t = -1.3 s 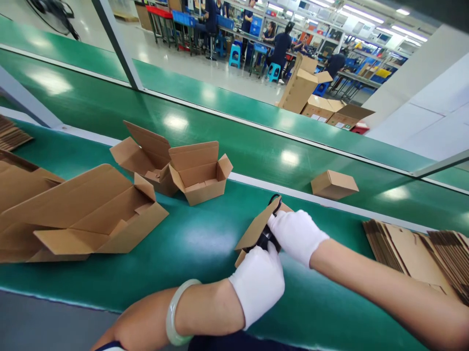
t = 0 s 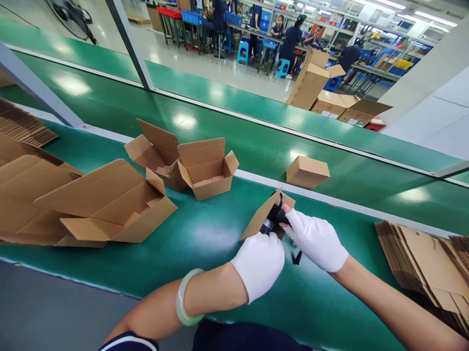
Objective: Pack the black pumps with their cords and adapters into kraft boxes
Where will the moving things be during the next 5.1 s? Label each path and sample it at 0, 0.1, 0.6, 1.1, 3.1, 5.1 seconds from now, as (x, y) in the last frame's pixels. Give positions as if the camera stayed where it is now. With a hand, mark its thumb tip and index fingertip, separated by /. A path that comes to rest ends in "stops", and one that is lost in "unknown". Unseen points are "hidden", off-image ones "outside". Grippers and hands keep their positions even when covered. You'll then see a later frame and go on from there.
black pump with cord: (273, 223) (272, 222) (269, 222) (267, 224) (223, 238) hidden
small kraft box: (265, 220) (265, 221) (261, 223) (258, 218) (254, 208) (228, 215)
right hand: (284, 223)/(284, 211) (286, 222)/(292, 218) (289, 216)/(282, 213) (276, 215)/(271, 214) (232, 226)/(229, 228) (244, 227)/(246, 203)

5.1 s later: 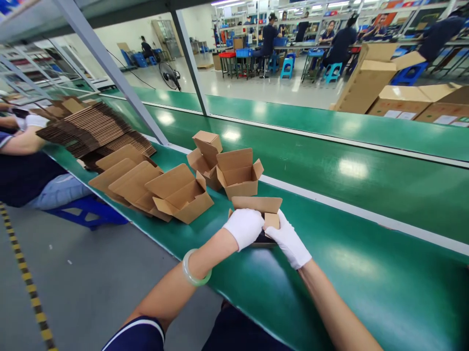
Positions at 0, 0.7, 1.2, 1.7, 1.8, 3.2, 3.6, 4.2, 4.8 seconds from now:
small kraft box: (258, 220) (255, 227) (256, 239) (255, 235) (256, 235) (271, 158) stops
foldable kraft box blank: hidden hidden hidden hidden hidden outside outside (350, 270) (305, 308)
right hand: (263, 225)/(269, 206) (265, 227)/(269, 210) (272, 250)/(273, 237) (272, 245)/(263, 230) (272, 248)/(263, 230) outside outside (418, 231)/(386, 218) (328, 312)/(317, 290)

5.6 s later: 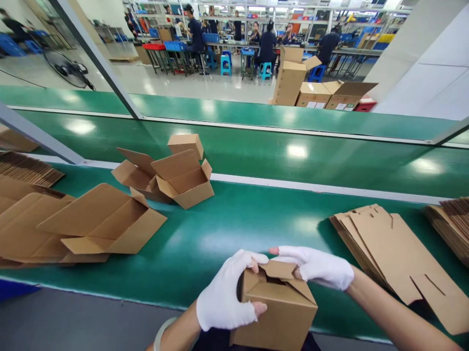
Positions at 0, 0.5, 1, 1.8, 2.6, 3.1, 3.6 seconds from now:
foldable kraft box blank: (277, 305) (273, 300) (268, 207) (248, 212) stops
stack of flat kraft box blanks: (392, 258) (392, 258) (392, 258) (381, 249) (307, 237) (351, 254) outside
left hand: (261, 310)/(256, 276) (257, 299)/(256, 262) (236, 238)/(222, 212) unknown
right hand: (295, 277)/(268, 254) (277, 266)/(271, 257) (287, 218)/(280, 226) (387, 209)/(387, 210) (371, 291)/(348, 245) (393, 260)/(399, 212) outside

